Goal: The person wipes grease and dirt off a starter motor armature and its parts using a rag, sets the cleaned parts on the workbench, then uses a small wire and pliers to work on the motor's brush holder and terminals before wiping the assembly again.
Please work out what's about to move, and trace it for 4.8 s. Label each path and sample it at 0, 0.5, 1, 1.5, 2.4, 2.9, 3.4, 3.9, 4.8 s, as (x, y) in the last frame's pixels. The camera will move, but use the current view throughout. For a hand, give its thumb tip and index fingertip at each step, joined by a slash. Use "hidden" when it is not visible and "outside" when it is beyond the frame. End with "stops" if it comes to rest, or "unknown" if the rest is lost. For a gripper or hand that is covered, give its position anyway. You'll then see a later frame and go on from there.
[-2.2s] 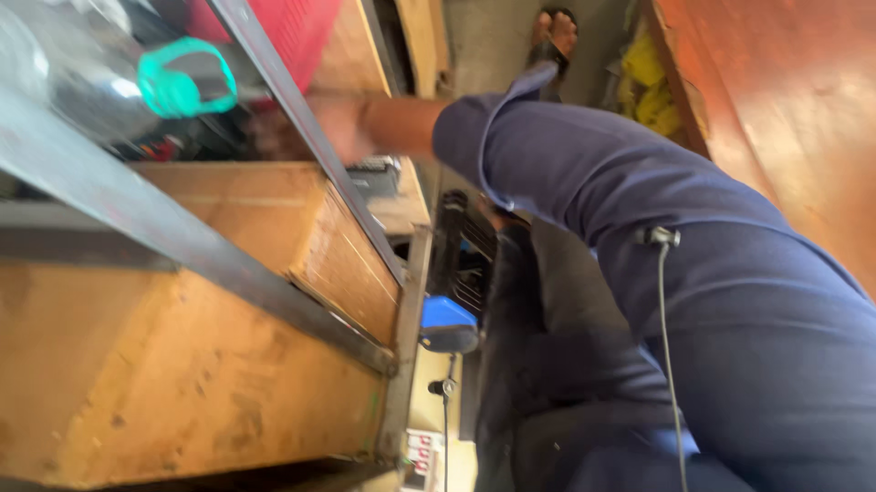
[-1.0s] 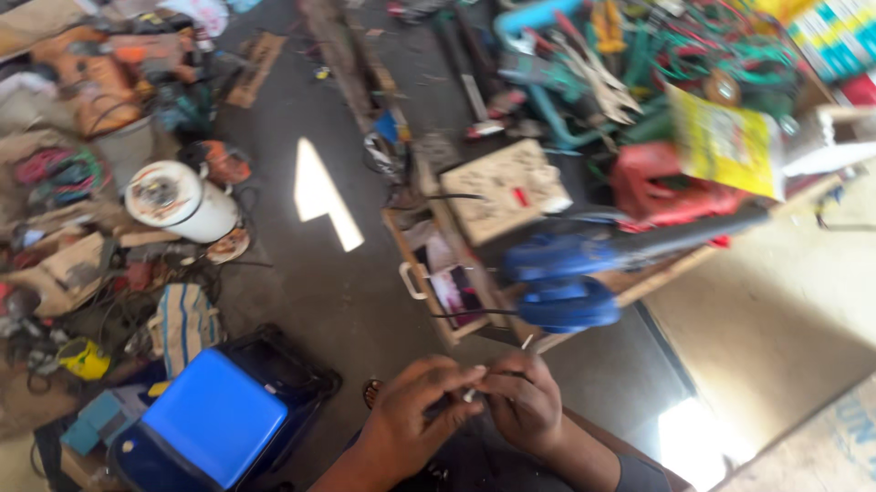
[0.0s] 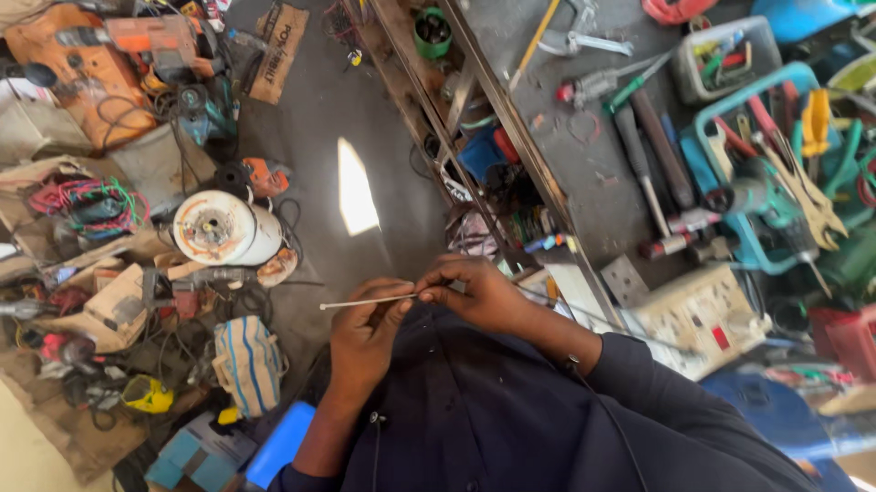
white cable tie: (372, 301) (300, 40) outside outside outside outside outside outside outside
left hand: (406, 302)/(405, 288) (334, 47)/(339, 58) outside outside outside outside outside outside outside
right hand: (424, 299)/(421, 289) (361, 74)/(362, 68) outside outside outside outside outside outside outside

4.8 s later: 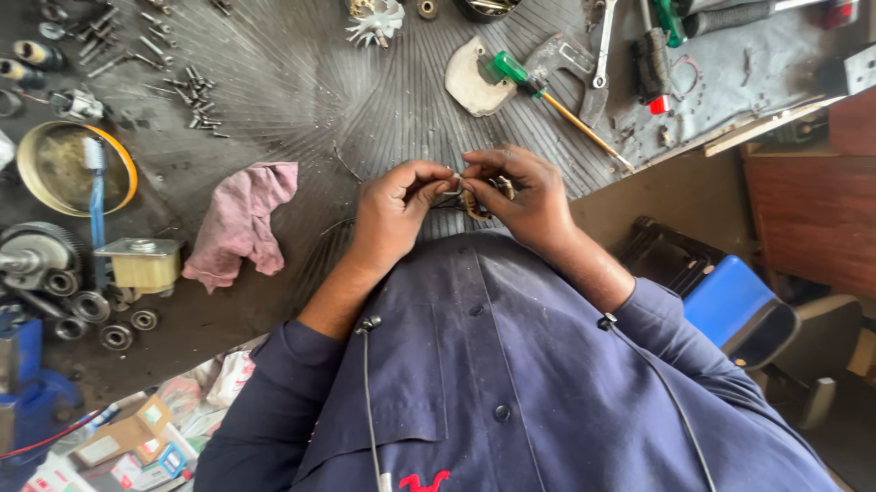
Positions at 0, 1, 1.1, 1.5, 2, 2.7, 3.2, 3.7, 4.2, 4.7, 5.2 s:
white cable tie: (457, 176) (455, 175) (456, 181) (458, 182) (464, 186) (450, 177) (431, 180) (395, 177) (393, 169) (419, 181) (435, 178)
small motor stator with wire leads: (485, 197) (485, 197) (485, 197) (485, 197) (482, 198) (475, 193) (476, 193) (457, 192) (459, 192) (464, 191) (472, 190)
left hand: (444, 182)/(446, 172) (450, 185)/(447, 166) (452, 187)/(451, 169) (460, 191)/(453, 176) (459, 193)/(449, 186) (450, 181)/(441, 168) (420, 164)/(397, 179) (450, 186)/(441, 174) (438, 182)/(428, 186) (441, 177)/(430, 180) (437, 171)/(428, 174)
right hand: (469, 183)/(468, 153) (467, 187)/(465, 169) (467, 188)/(467, 172) (464, 189)/(472, 174) (475, 187)/(484, 172) (452, 197)/(456, 178) (455, 194)/(464, 190) (454, 202)/(457, 179) (452, 203)/(462, 185) (455, 200)/(464, 185) (459, 195)/(468, 181)

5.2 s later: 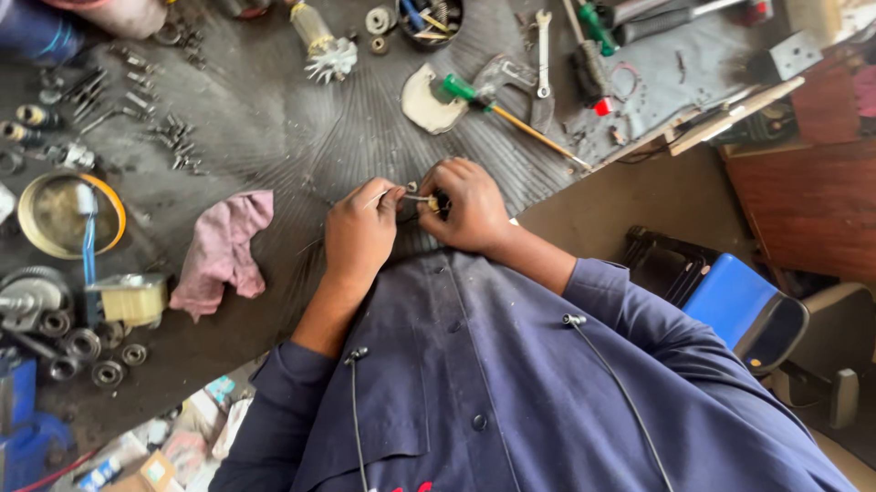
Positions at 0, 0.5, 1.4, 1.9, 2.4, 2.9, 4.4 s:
white cable tie: (400, 194) (411, 199) (371, 192) (374, 197) (380, 201) (405, 211) (380, 164)
left hand: (400, 187)/(393, 191) (414, 195)/(401, 198) (417, 194)/(410, 197) (412, 195)/(408, 204) (406, 194)/(406, 207) (419, 193)/(410, 191) (389, 163)/(398, 187)

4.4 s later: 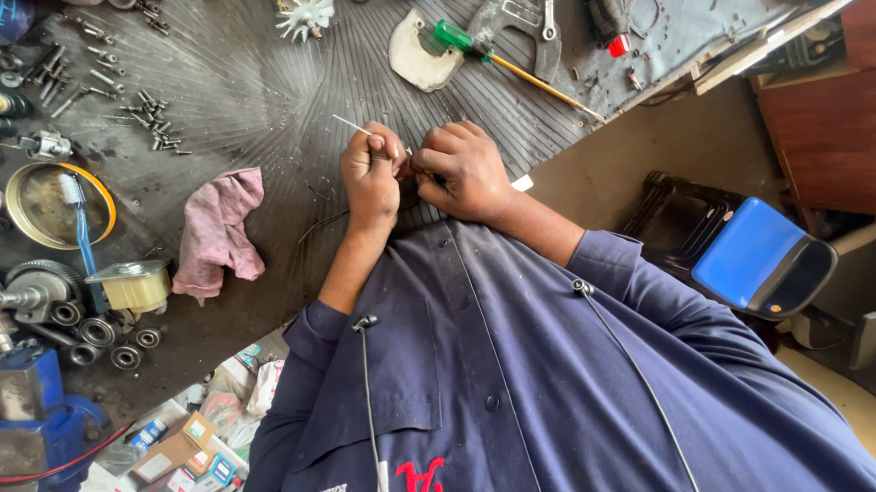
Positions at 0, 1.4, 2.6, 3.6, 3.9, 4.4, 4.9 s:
white cable tie: (367, 133) (358, 126) (473, 122) stops
small motor stator with wire leads: (427, 169) (444, 179) (431, 161) (437, 160) (434, 160) stops
green-handled cutting pliers: hidden hidden hidden outside (577, 46) (584, 35) (597, 73)
left hand: (379, 128)/(391, 154) (385, 168)/(382, 168) (425, 201)/(417, 194) (434, 158)/(427, 152) (431, 168)/(423, 160) (450, 180)/(408, 148) (450, 178)/(408, 148)
right hand: (422, 179)/(422, 169) (454, 208)/(433, 160) unknown

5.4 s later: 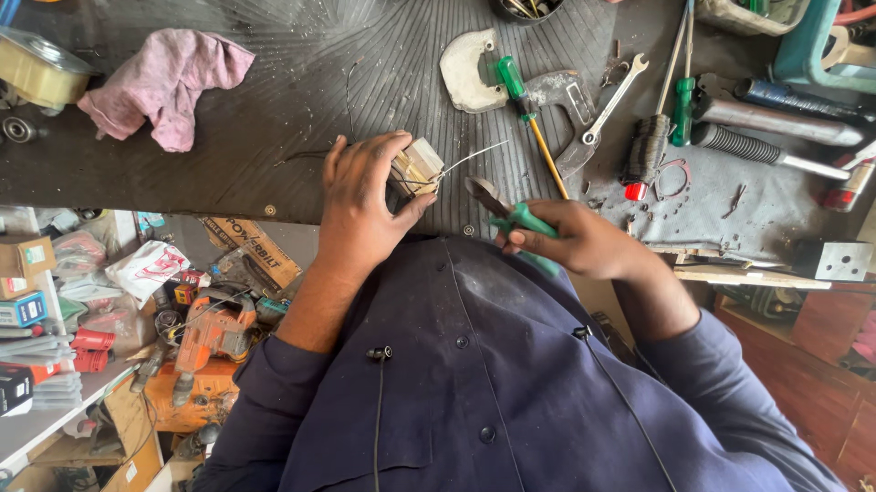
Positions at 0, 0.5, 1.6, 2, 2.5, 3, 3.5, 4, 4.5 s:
green-handled cutting pliers: (517, 221) (480, 213) (462, 207) (467, 206) (612, 125) (742, 91) (704, 102) stops
pink rag: (164, 85) (164, 85) (164, 85) (164, 85) (164, 85) (164, 85) (164, 85) (164, 85) (188, 67)
left hand: (432, 199)/(404, 137) (428, 203)/(399, 138) (429, 203)/(400, 141) (430, 204)/(400, 142) (433, 203)/(417, 159) (410, 194)/(403, 176) (403, 185)/(392, 179) (390, 186)/(375, 159) (181, 118)/(172, 83)
right hand: (513, 241)/(503, 241) (497, 225)/(502, 249) (482, 212)/(493, 241) (480, 212)/(472, 246) (603, 161)/(617, 143) (713, 131)/(726, 108) (400, 224)/(431, 143) (410, 209)/(413, 156) (398, 225)/(405, 182)

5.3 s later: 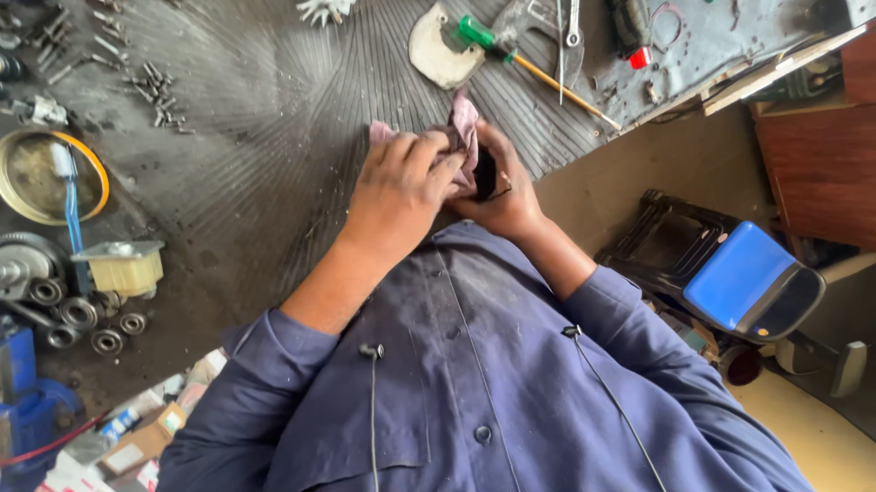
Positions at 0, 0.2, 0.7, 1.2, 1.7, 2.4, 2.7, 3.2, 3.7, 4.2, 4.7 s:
small motor stator with wire leads: (474, 164) (463, 166) (455, 174) (443, 162) (469, 180) (465, 183) (455, 182) (451, 196) (447, 198) stops
pink rag: (445, 141) (437, 153) (415, 150) (377, 145) (451, 166) (449, 181) (435, 193) (422, 180) (418, 179) (412, 180) (409, 186)
left hand: (453, 184)/(461, 158) (434, 187)/(442, 178) (427, 192)/(437, 171) (358, 168)/(355, 157) (451, 176)/(438, 163) (469, 179)/(441, 150) (433, 173)/(436, 154) (452, 221)/(438, 179) (451, 215)/(438, 185) (449, 225)/(435, 193) (447, 227)/(434, 194)
right hand: (446, 200)/(480, 123) (442, 194)/(483, 122) (434, 201)/(447, 141) (448, 195)/(460, 160) (442, 203)/(487, 157) (443, 206)/(483, 166) (447, 235)/(466, 166) (470, 214)/(452, 175) (461, 218)/(451, 188) (459, 227)/(449, 199) (464, 228)/(448, 197)

